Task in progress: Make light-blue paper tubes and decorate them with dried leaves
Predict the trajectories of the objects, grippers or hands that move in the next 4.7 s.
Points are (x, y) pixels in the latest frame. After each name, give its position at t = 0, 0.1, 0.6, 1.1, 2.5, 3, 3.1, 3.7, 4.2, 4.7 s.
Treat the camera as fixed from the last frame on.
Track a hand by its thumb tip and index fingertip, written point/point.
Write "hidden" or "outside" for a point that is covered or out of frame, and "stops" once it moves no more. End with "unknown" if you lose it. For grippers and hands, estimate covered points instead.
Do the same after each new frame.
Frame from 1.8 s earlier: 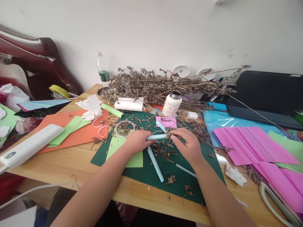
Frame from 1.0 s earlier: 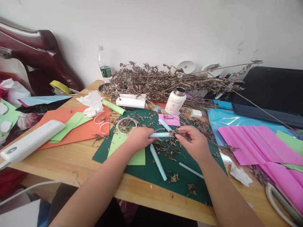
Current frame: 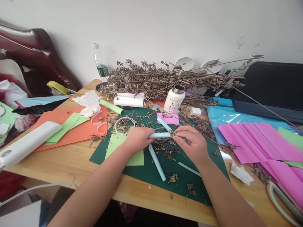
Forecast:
right hand: (175, 137)/(174, 138) (175, 136)/(175, 137) (175, 135)/(175, 134) (175, 142)/(168, 136) (187, 123)/(186, 118) (176, 140)/(171, 138) (177, 140)/(173, 139) (175, 147)/(169, 144) (177, 142)/(169, 137) (180, 138)/(175, 135)

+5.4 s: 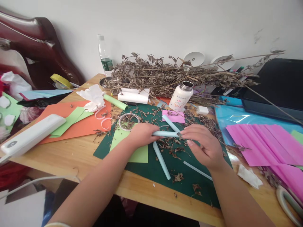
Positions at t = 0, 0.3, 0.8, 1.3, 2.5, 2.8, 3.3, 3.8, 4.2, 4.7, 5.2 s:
light-blue paper tube: (162, 134) (162, 133) (163, 134) (162, 133) (163, 136) (162, 134) (163, 137) (161, 126) (162, 119) (168, 132) (167, 132)
left hand: (160, 137)/(157, 135) (161, 137)/(157, 135) (160, 138)/(157, 136) (161, 136)/(154, 135) (159, 138)/(155, 137) (159, 137)/(155, 136) (160, 140)/(156, 139) (160, 132)/(156, 129) (156, 127)/(158, 122) (162, 137)/(167, 129) (162, 137)/(167, 129)
right hand: (189, 141)/(182, 138) (185, 144)/(178, 136) (182, 145)/(176, 138) (190, 136)/(184, 132) (183, 143)/(176, 141) (190, 139)/(179, 135) (179, 149)/(171, 144) (210, 125)/(208, 122) (212, 125)/(209, 123) (197, 126)/(195, 122) (192, 131)/(185, 129)

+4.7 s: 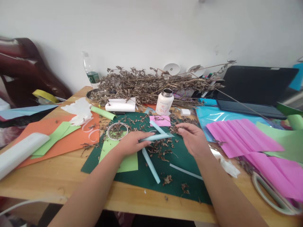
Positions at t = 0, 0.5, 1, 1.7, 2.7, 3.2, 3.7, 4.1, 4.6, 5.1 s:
light-blue paper tube: (154, 137) (153, 137) (153, 137) (154, 139) (148, 129) (151, 130) (151, 131) (151, 130) (156, 140) (155, 138)
sprig of dried leaves: hidden hidden hidden hidden hidden hidden hidden (185, 129) (178, 128) (172, 131)
left hand: (149, 143)/(154, 134) (149, 143)/(154, 135) (148, 143)/(152, 135) (149, 143)/(154, 136) (145, 135)/(148, 127) (143, 131)/(146, 126) (145, 132)/(145, 135) (144, 131)/(144, 136) (149, 139)/(151, 142) (148, 137)/(150, 141)
right hand: (178, 129)/(176, 125) (173, 134)/(167, 133) (176, 136)/(170, 137) (177, 139)/(169, 137) (185, 128)/(184, 124) (193, 127)/(190, 124) (184, 134)/(181, 130) (185, 128)/(184, 127) (181, 127)/(184, 124) (175, 134)/(174, 131)

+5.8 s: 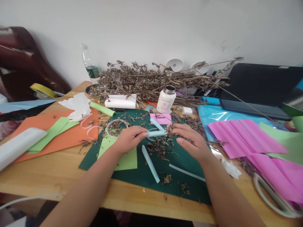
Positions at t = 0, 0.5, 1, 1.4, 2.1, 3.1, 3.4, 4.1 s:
sprig of dried leaves: (170, 131) (173, 134) (175, 132) (182, 130) hidden hidden hidden hidden
right hand: (177, 139)/(171, 134) (175, 137)/(175, 133) (180, 133)/(179, 132) (186, 127)/(186, 126) (173, 137)/(171, 136) (182, 136)/(175, 134) (175, 146)/(166, 138) (186, 129)/(182, 128)

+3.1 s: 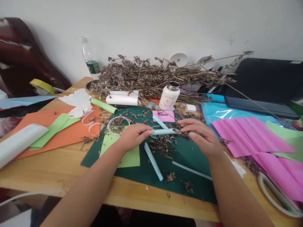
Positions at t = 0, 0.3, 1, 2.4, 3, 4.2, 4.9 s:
right hand: (187, 134)/(179, 131) (180, 144)/(170, 136) (190, 127)/(186, 125) (183, 135)/(175, 133) (184, 134)/(177, 134) (184, 132)/(180, 134) (188, 134)/(182, 129)

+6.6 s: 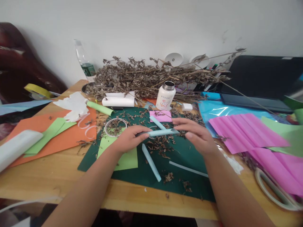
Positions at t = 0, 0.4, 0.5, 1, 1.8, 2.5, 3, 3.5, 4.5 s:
light-blue paper tube: (159, 132) (157, 130) (158, 130) (158, 134) (152, 138) (139, 119) (142, 121) (182, 141) (202, 162)
translucent glue stick: (190, 169) (190, 169) (190, 169) (190, 169) (190, 169) (198, 155) (283, 113) hidden hidden
left hand: (148, 135)/(152, 132) (147, 133)/(150, 130) (147, 134)/(150, 131) (148, 137)/(152, 131) (141, 130)/(148, 132) (130, 119)/(133, 115) (141, 124)/(146, 125) (193, 156)/(185, 153) (213, 169)/(212, 163)
right hand: (184, 135)/(176, 129) (179, 130)/(180, 128) (182, 128)/(183, 126) (179, 141)/(173, 138) (171, 147)/(175, 152) (194, 153)/(193, 157) unknown

